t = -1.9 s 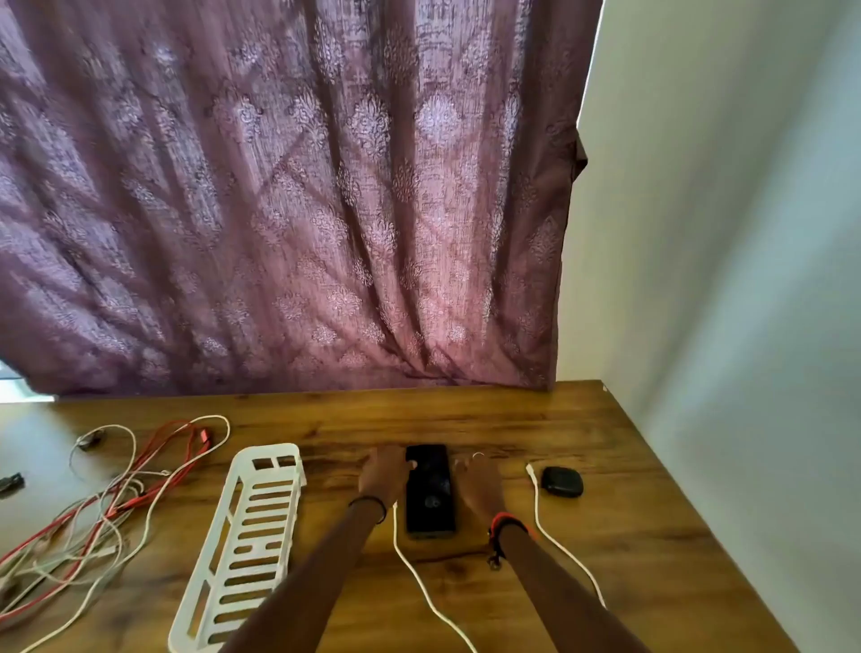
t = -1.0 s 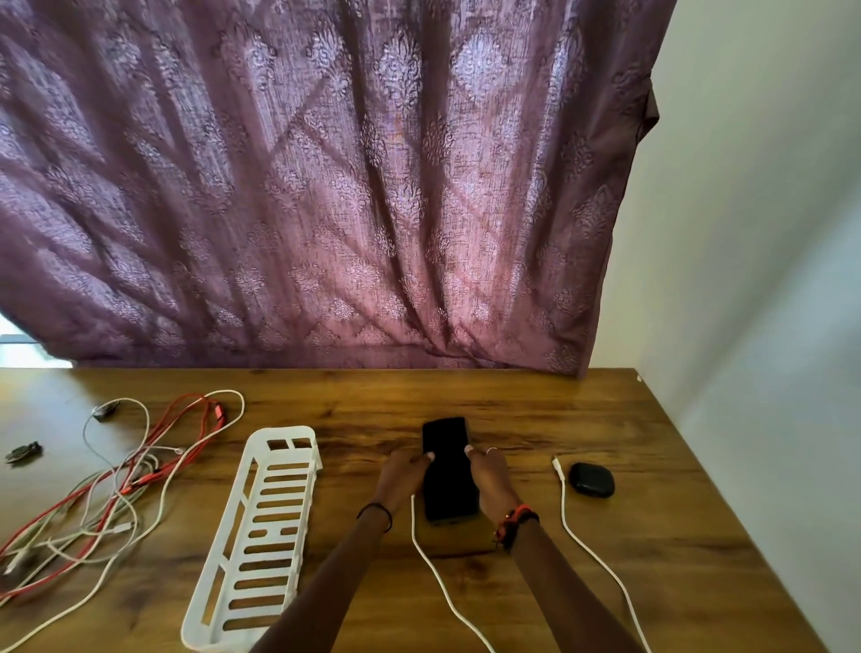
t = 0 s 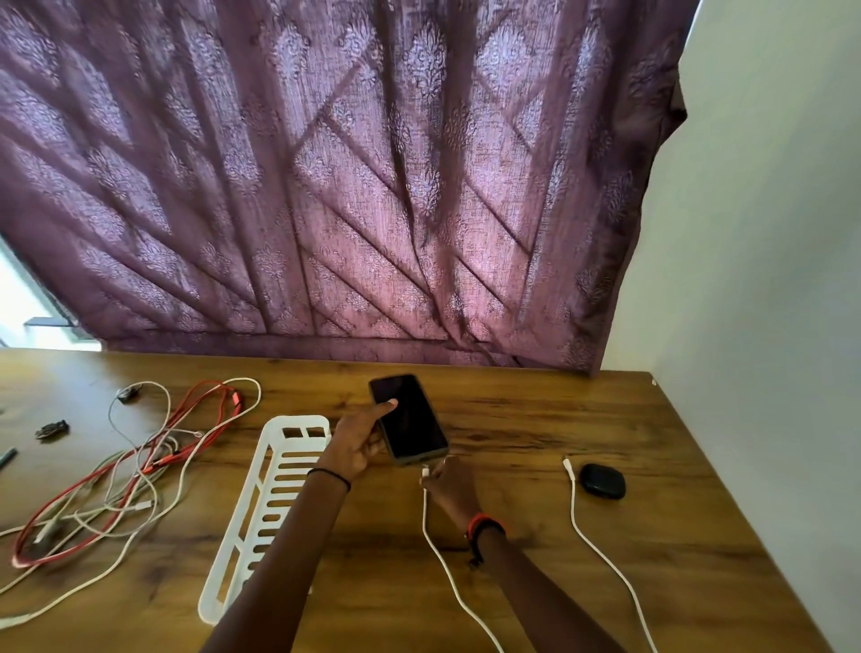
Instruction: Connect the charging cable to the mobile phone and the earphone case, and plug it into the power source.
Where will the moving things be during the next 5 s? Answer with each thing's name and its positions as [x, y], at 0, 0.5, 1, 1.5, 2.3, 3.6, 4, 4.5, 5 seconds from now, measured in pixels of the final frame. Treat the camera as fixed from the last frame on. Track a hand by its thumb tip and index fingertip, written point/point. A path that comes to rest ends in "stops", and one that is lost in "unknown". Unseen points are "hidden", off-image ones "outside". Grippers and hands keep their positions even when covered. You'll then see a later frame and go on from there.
black smartphone: [409, 419] [410, 394] [416, 378] [421, 380] [420, 380] [458, 486] [456, 488] [457, 491] [465, 498]
white charging cable: [445, 567] [496, 529] [502, 542] [507, 550] [509, 572] [456, 585] stops
left hand: [398, 404]/[396, 404] [396, 384]/[393, 388] [401, 369]/[398, 375] [406, 369]/[404, 375] [407, 369]/[405, 374] [454, 469]/[443, 484] [450, 480]/[426, 470] [445, 459]/[429, 476] [480, 429]/[476, 437]
right hand: [421, 478]/[433, 487] [464, 409]/[463, 413] [439, 407]/[445, 413] [443, 412]/[448, 417] [445, 424]/[465, 421] [490, 509]/[493, 505] [493, 511]/[490, 502] [506, 505]/[501, 502] [581, 464]/[579, 474]

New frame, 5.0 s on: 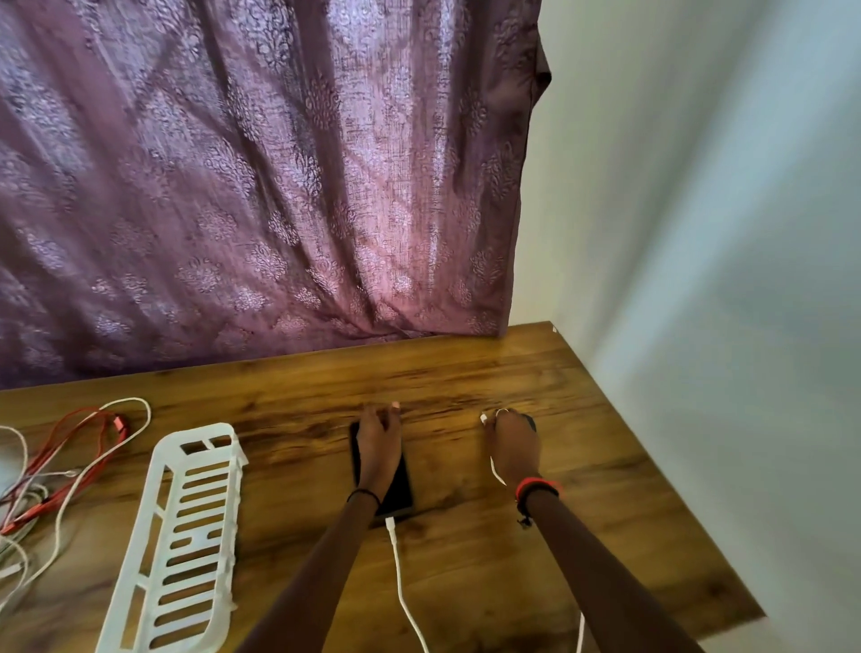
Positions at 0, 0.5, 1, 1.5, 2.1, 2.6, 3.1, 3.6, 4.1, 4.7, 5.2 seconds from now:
black earphone case: [529, 423] [524, 425] [520, 427] [518, 424] [494, 336] [494, 299] [495, 295] [491, 295] [487, 306] [488, 377] [470, 437]
white charging cable: [499, 478] [545, 517] [580, 530] [584, 528] [577, 499] [577, 515] [592, 525] [601, 535] [583, 529] [532, 530] [551, 617]
left hand: [394, 404]/[393, 412] [448, 398]/[445, 403] [519, 423]/[501, 418] [525, 422]/[506, 412] [492, 322]/[497, 329] [487, 285]/[499, 292] [493, 284]/[495, 283] [494, 287]/[489, 278] [495, 300]/[485, 288] [498, 401]/[485, 364] [472, 462]/[462, 434]
right hand: [494, 417]/[494, 427] [500, 402]/[505, 420] [553, 424]/[557, 428] [544, 423]/[549, 420] [535, 343]/[532, 353] [516, 318]/[514, 331] [518, 320]/[518, 329] [520, 319]/[521, 331] [511, 331]/[510, 338] [504, 376]/[499, 379] [491, 444]/[489, 442]

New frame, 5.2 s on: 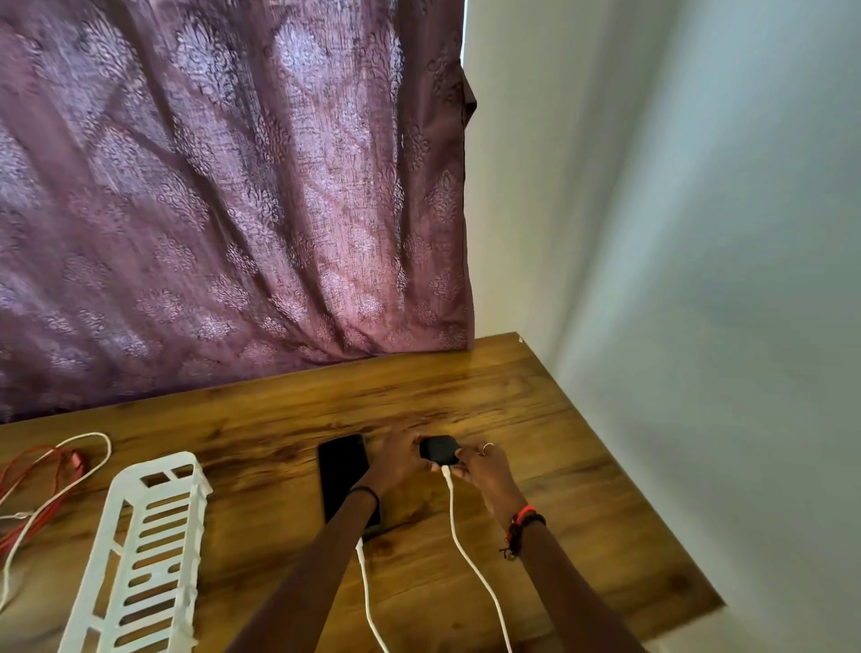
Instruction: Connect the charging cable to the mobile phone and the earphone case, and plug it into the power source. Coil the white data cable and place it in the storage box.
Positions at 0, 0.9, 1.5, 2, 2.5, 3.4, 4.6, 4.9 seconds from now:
left hand: [440, 474]/[431, 447] [473, 458]/[474, 452] [628, 549]/[616, 525] [629, 543]/[616, 513] [633, 543]/[618, 514] [527, 441]/[531, 425] [312, 497]/[315, 494] [320, 509]/[318, 490]
right hand: [458, 455]/[457, 453] [533, 495]/[529, 502] outside outside outside [649, 544]/[620, 570] [369, 466]/[367, 483] [371, 471]/[368, 477]

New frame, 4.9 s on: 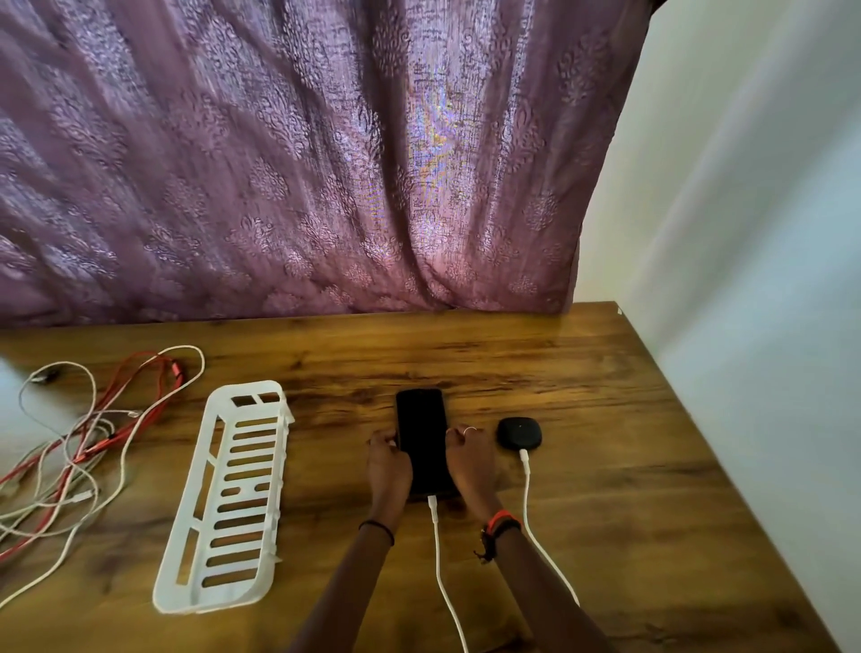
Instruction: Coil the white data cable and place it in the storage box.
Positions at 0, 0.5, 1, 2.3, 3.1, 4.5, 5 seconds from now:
black smartphone: [425, 443] [429, 436] [443, 401] [500, 341] [494, 352] [444, 444] [437, 470]
left hand: [395, 457]/[393, 437] [401, 446]/[402, 433] [408, 404]/[408, 388] [437, 340]/[439, 311] [440, 351]/[441, 324] [411, 450]/[411, 438] [405, 474]/[401, 464]
right hand: [450, 430]/[444, 434] [462, 428]/[457, 417] [479, 398]/[476, 383] [557, 336]/[555, 318] [546, 349]/[541, 326] [474, 440]/[474, 426] [468, 469]/[469, 458]

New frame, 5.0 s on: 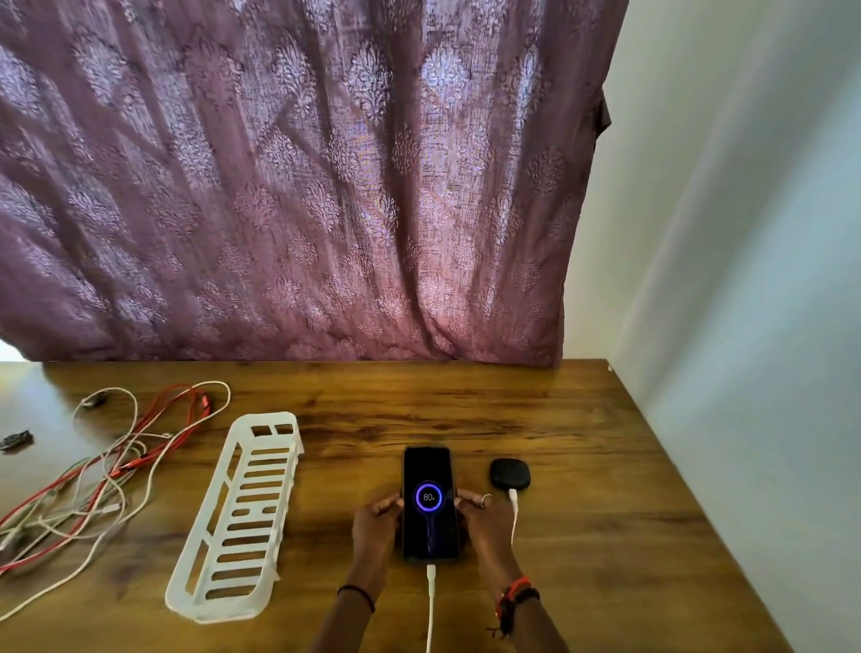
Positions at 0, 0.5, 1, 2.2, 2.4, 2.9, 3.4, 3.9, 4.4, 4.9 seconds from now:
black earphone case: [510, 474] [510, 474] [510, 474] [521, 455] [537, 437] [598, 379] [661, 323] [716, 279] [718, 279] [692, 287]
left hand: [400, 506]/[397, 498] [399, 509]/[397, 501] [410, 476]/[415, 459] [513, 471]/[512, 442] [534, 458]/[526, 419] [586, 409]/[583, 344] [615, 365]/[625, 281] [650, 329]/[674, 226] [652, 329]/[673, 226] [636, 332]/[643, 238]
right hand: [458, 505]/[460, 494] [459, 502]/[457, 493] [500, 477]/[490, 476] [539, 479]/[539, 458] [546, 463]/[550, 425] [605, 409]/[621, 353] [660, 351]/[711, 292] [697, 312]/[780, 244] [699, 313]/[775, 245] [682, 316]/[748, 255]

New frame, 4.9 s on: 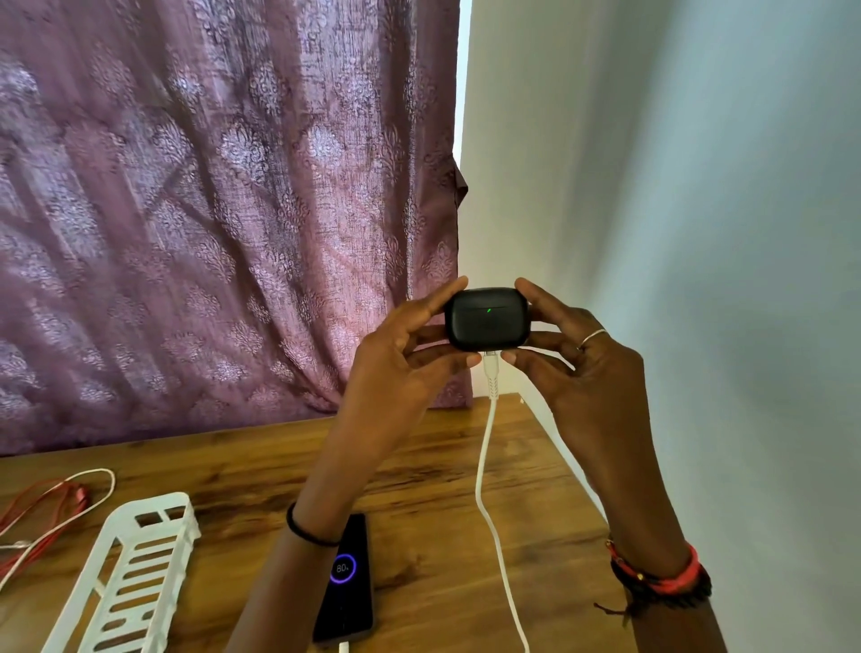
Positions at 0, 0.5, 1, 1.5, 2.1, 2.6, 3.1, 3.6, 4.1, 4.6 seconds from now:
black earphone case: [487, 319] [467, 358] [449, 423] [433, 485] [425, 521] [424, 521] [416, 523] stops
white slotted plastic storage box: [129, 580] [129, 580] [129, 580] [129, 580] [129, 580] [129, 580] [129, 580] [129, 580] [83, 633] [121, 590]
left hand: [472, 363]/[462, 281] [455, 391]/[449, 323] [448, 448]/[435, 405] [431, 506]/[418, 470] [419, 538]/[418, 509] [422, 545]/[416, 515] [356, 513]/[348, 485] [55, 639]/[45, 601] outside [93, 627]/[122, 596]
right hand: [504, 345]/[527, 289] [482, 384]/[494, 330] [468, 444]/[463, 399] [448, 508]/[444, 472] [448, 542]/[441, 526] [448, 537]/[442, 528] [416, 518]/[414, 469] [190, 617]/[191, 580] outside/[161, 619] [178, 611]/[192, 569]

